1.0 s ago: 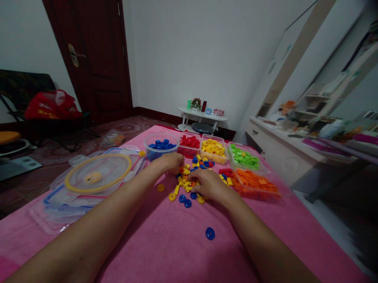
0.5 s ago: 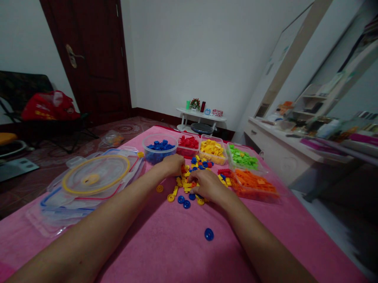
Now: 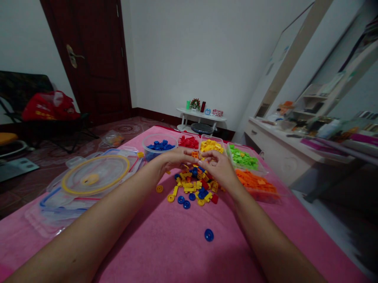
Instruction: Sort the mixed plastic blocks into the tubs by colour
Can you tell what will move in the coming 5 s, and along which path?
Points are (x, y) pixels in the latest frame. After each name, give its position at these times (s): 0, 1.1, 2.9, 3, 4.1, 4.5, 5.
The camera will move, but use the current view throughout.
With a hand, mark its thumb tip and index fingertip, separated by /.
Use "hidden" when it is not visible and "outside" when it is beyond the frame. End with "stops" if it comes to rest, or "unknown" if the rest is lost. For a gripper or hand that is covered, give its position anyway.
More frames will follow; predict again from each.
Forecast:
small orange block: (196, 155) (247, 163) hidden hidden hidden hidden hidden
left hand: (200, 163)/(201, 161) (209, 165)/(208, 169) (196, 146)/(194, 150) (197, 147)/(195, 151) (195, 177)/(200, 176) (197, 177)/(197, 178) (201, 180)/(203, 178)
right hand: (198, 161)/(201, 157) (240, 165)/(244, 166) (156, 216)/(153, 191) (152, 220)/(151, 197) (203, 197)/(204, 192) (205, 194)/(201, 191) (206, 195)/(202, 191)

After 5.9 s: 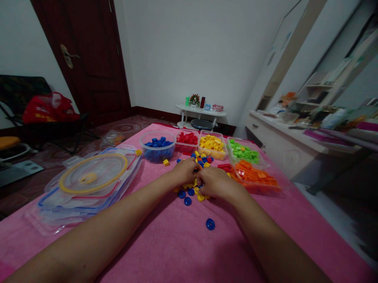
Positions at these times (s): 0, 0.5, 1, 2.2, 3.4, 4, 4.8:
left hand: (199, 176)/(199, 174) (199, 176)/(201, 173) (199, 177)/(200, 174) (199, 177)/(199, 175) (199, 178)/(199, 175) (196, 169)/(202, 170) (186, 188)/(197, 176)
right hand: (205, 189)/(199, 185) (204, 189)/(199, 186) (203, 189)/(199, 187) (202, 188)/(199, 185) (203, 189)/(200, 187) (206, 189)/(200, 187) (207, 175)/(201, 173)

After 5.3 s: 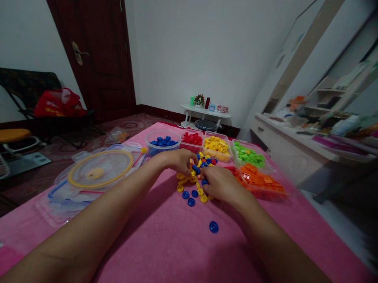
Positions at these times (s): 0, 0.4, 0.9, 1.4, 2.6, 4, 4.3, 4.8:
blue round disc: (191, 202) (194, 202) (197, 202) (195, 197) (217, 170) hidden hidden hidden
blue round disc: (185, 195) (184, 200) (193, 195) (195, 194) (213, 171) hidden hidden hidden
bunch of yellow blocks: (192, 163) (198, 159) (196, 153) (191, 157) (194, 162) (195, 167) stops
left hand: (190, 176)/(198, 166) (197, 164)/(199, 160) (196, 147)/(203, 149) (201, 150)/(204, 150) (207, 156)/(206, 157) (206, 161)/(207, 163) stops
right hand: (207, 184)/(203, 182) (187, 202)/(180, 202) (203, 186)/(195, 186) (197, 202)/(191, 195) (214, 175)/(214, 173) (204, 177)/(200, 176) stops

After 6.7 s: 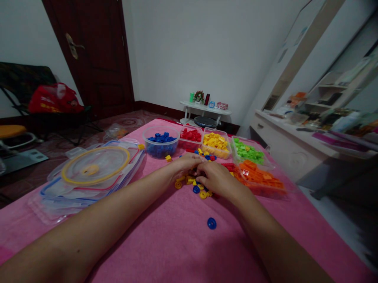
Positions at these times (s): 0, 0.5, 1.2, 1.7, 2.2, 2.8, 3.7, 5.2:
left hand: (205, 164)/(205, 165) (206, 164)/(206, 165) (204, 164)/(208, 167) (205, 164)/(208, 168) (204, 165)/(207, 168) (205, 162)/(207, 165) (196, 141)/(207, 149) (193, 160)/(197, 160)
right hand: (200, 178)/(197, 177) (200, 178)/(197, 177) (199, 179)/(199, 179) (198, 180)/(197, 176) (199, 180)/(198, 177) (201, 178)/(199, 178) (201, 165)/(196, 152) (223, 137)/(226, 130)

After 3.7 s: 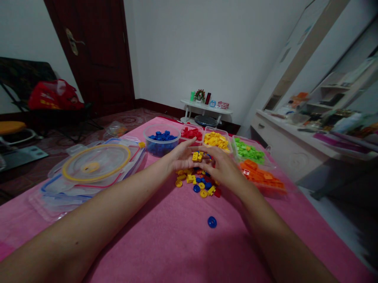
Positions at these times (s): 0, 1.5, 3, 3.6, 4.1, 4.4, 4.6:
left hand: (197, 140)/(208, 148) (194, 159)/(198, 159) (197, 158)/(205, 157) (203, 143)/(208, 153) (185, 124)/(187, 124) (187, 137)/(191, 135) (195, 158)/(198, 159)
right hand: (202, 164)/(197, 151) (225, 136)/(227, 129) (209, 165)/(204, 161) (208, 155)/(203, 152) (208, 151)/(204, 150) (208, 164)/(203, 163) (205, 170)/(202, 168)

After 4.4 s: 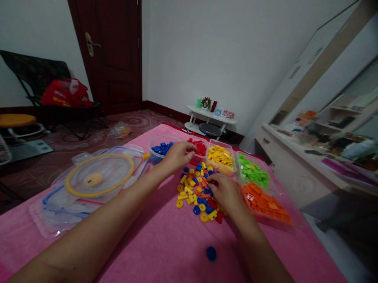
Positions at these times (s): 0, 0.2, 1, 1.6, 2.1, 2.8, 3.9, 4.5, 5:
round clear tub of blue blocks: (163, 151) (163, 151) (163, 151) (163, 151) (163, 151) (163, 151) (163, 154) (173, 163) (170, 159)
small blue piece: hidden hidden hidden (201, 197) (209, 193) (212, 190) hidden hidden hidden
left hand: (192, 155)/(196, 153) (198, 177)/(200, 176) (191, 184)/(193, 182) (194, 186)/(198, 184) (201, 174)/(200, 179) unknown
right hand: (211, 184)/(206, 182) (207, 190)/(205, 187) (208, 200)/(203, 197) (202, 201)/(197, 198) (208, 196)/(203, 196) (211, 192)/(207, 191) (211, 176)/(207, 176) (216, 177)/(213, 177) (216, 179)/(213, 179)

